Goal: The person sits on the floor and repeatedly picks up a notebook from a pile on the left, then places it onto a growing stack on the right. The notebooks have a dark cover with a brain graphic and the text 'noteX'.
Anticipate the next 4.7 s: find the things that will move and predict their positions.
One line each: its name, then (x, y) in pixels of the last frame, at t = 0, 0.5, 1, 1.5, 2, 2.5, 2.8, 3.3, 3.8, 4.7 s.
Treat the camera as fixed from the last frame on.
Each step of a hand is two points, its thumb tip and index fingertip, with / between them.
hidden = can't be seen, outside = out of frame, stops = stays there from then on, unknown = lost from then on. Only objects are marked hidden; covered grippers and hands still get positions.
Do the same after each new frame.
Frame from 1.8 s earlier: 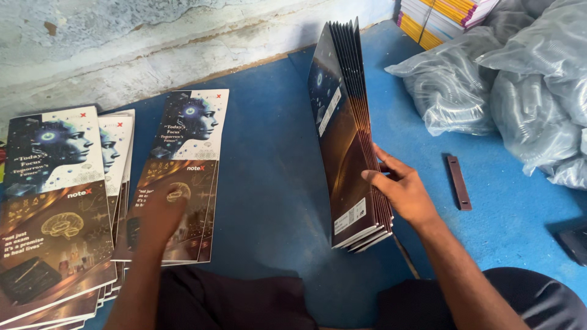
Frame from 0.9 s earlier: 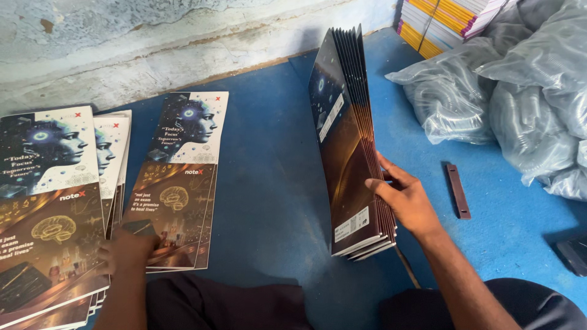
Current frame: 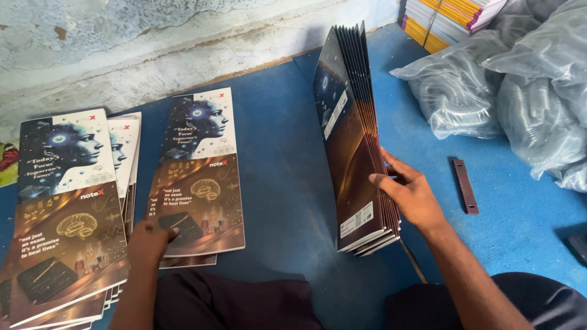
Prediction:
noteX notebook with brain graphic: (197, 168) (201, 158) (244, 150) (306, 140) (326, 139) (345, 137) stops
noteX notebook with brain graphic: (186, 261) (186, 261) (186, 261) (186, 261) (186, 261) (186, 261) (186, 261) (186, 261) (186, 261) (187, 173)
left hand: (176, 232)/(149, 226) (177, 216)/(159, 195) (224, 216)/(207, 190) (286, 198)/(271, 171) (330, 196)/(318, 167) (371, 196)/(353, 170) (376, 194)/(361, 173) (327, 210)/(320, 191) (210, 210)/(201, 197) (184, 238)/(145, 222)

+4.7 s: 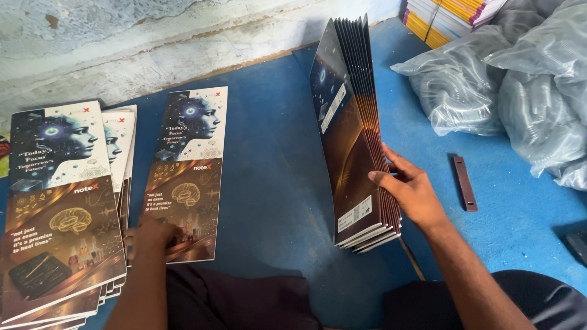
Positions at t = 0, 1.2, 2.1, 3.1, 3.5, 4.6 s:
noteX notebook with brain graphic: (184, 170) (220, 154) (325, 147) (344, 139) (340, 141) (330, 141)
left hand: (181, 236)/(142, 219) (204, 205)/(189, 173) (309, 196)/(290, 158) (348, 180)/(360, 178) (288, 182)/(289, 179) (65, 276)/outside

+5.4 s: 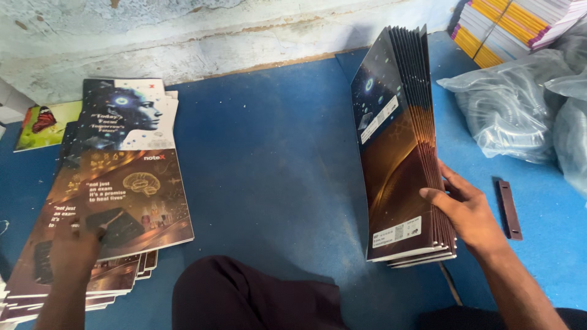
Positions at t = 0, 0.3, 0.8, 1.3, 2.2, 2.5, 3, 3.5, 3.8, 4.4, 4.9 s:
noteX notebook with brain graphic: (130, 163) (142, 148) (230, 140) (333, 143) (426, 149) (424, 149) (418, 149) (406, 149) (401, 151) (395, 151) (391, 150)
noteX notebook with brain graphic: (70, 188) (70, 188) (70, 188) (70, 188) (70, 188) (70, 188) (70, 188) (70, 188) (70, 188) (70, 188) (128, 184)
left hand: (103, 230)/(75, 220) (111, 207)/(89, 192) (198, 184)/(182, 160) (291, 189)/(282, 159) (405, 202)/(394, 177) (414, 190)/(410, 178) (404, 186)/(411, 184) (318, 166)/(309, 156) (240, 170)/(222, 153) (144, 223)/(119, 201) (129, 249)/(80, 238)

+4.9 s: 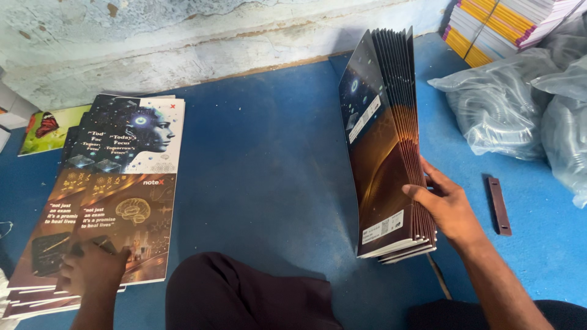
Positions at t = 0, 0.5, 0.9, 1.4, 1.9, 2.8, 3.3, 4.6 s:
noteX notebook with brain graphic: (128, 187) (149, 180) (155, 178) (167, 168) (182, 149) (319, 154) (357, 151) (382, 145)
left hand: (130, 249)/(83, 240) (140, 245)/(122, 239) (145, 249)/(104, 244) (142, 227)/(125, 224) (167, 198)/(155, 179) (290, 209)/(282, 174) (336, 205)/(327, 170) (401, 189)/(394, 177)

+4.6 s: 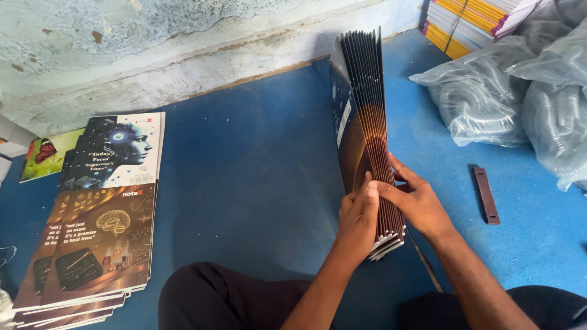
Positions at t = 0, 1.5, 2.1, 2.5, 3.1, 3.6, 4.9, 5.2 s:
noteX notebook with brain graphic: (109, 202) (109, 202) (99, 202) (117, 195) (128, 198) (144, 184) (272, 160) (311, 158)
left hand: (372, 188)/(370, 177) (139, 232)/(117, 216) (123, 270)/(79, 261) (135, 259)/(116, 261) (145, 268)/(91, 266) (132, 247)/(120, 244) (263, 213)/(252, 179) (298, 215)/(290, 179)

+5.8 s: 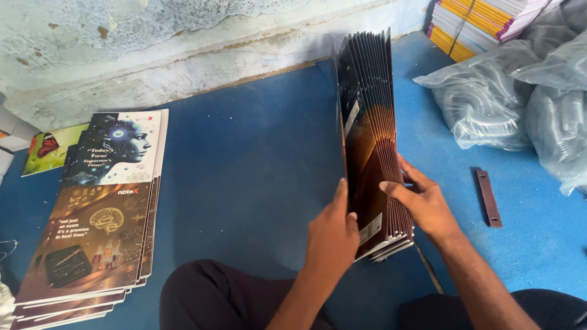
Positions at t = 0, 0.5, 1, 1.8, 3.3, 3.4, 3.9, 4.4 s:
noteX notebook with brain graphic: (342, 151) (353, 147) stops
noteX notebook with brain graphic: (105, 198) (105, 198) (105, 198) (105, 198) (109, 195) (119, 191) (127, 194) (136, 193)
left hand: (353, 215)/(338, 181) (381, 202)/(369, 180) (391, 195)/(375, 179) (287, 179)/(264, 153) (149, 246)/(129, 243) (149, 243)/(143, 238) (156, 258)/(95, 259) (135, 268)/(87, 266)

